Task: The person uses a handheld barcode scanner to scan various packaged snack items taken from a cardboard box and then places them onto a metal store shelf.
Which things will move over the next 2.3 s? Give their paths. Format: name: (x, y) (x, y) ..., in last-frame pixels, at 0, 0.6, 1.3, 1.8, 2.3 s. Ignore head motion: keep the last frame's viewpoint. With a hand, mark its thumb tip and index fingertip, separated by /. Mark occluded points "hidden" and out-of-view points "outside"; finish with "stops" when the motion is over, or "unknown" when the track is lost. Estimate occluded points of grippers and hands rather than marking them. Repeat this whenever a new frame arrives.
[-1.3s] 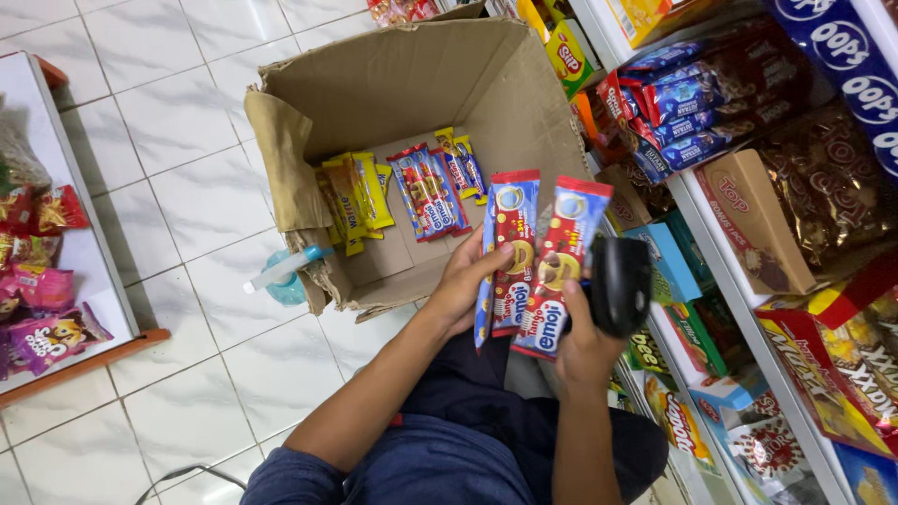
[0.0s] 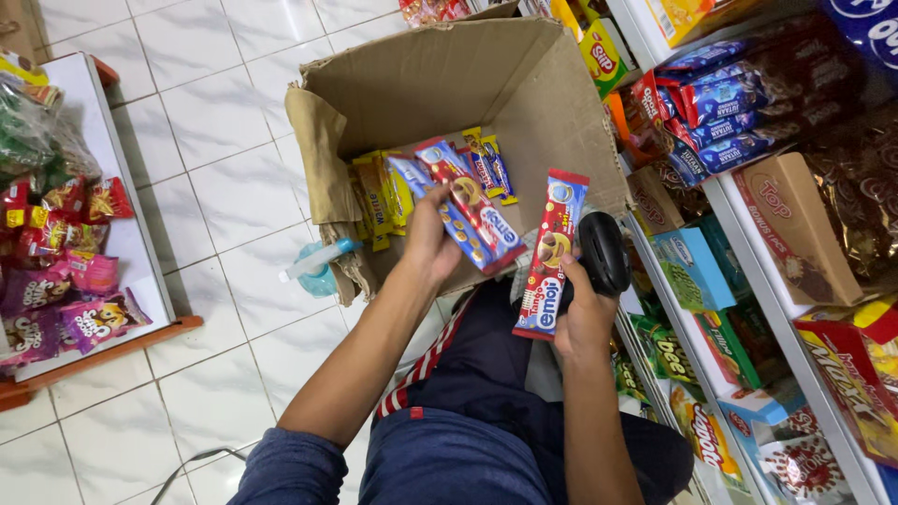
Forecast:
black handheld barcode scanner: (603, 254) (619, 259) (608, 253) (698, 362) (664, 437)
red and blue Tango emoji snack packet: (551, 255) (562, 250) (551, 262) (569, 292) (657, 358)
red and blue Tango emoji snack packet: (470, 205) (490, 233) (506, 254) (520, 273) (593, 356)
red and blue Tango emoji snack packet: (432, 203) (426, 233) stops
white checkered cloth: (522, 281) (522, 281) (585, 223) (618, 314) (605, 398)
left hand: (448, 182)/(463, 179) (524, 236)/(516, 196) (544, 267)/(538, 244) (563, 296)/(559, 272) (628, 394)/(628, 367)
right hand: (567, 259)/(585, 238) (574, 264)/(598, 242) (565, 251)/(582, 244) (628, 361)/(681, 333) (609, 433)/(639, 411)

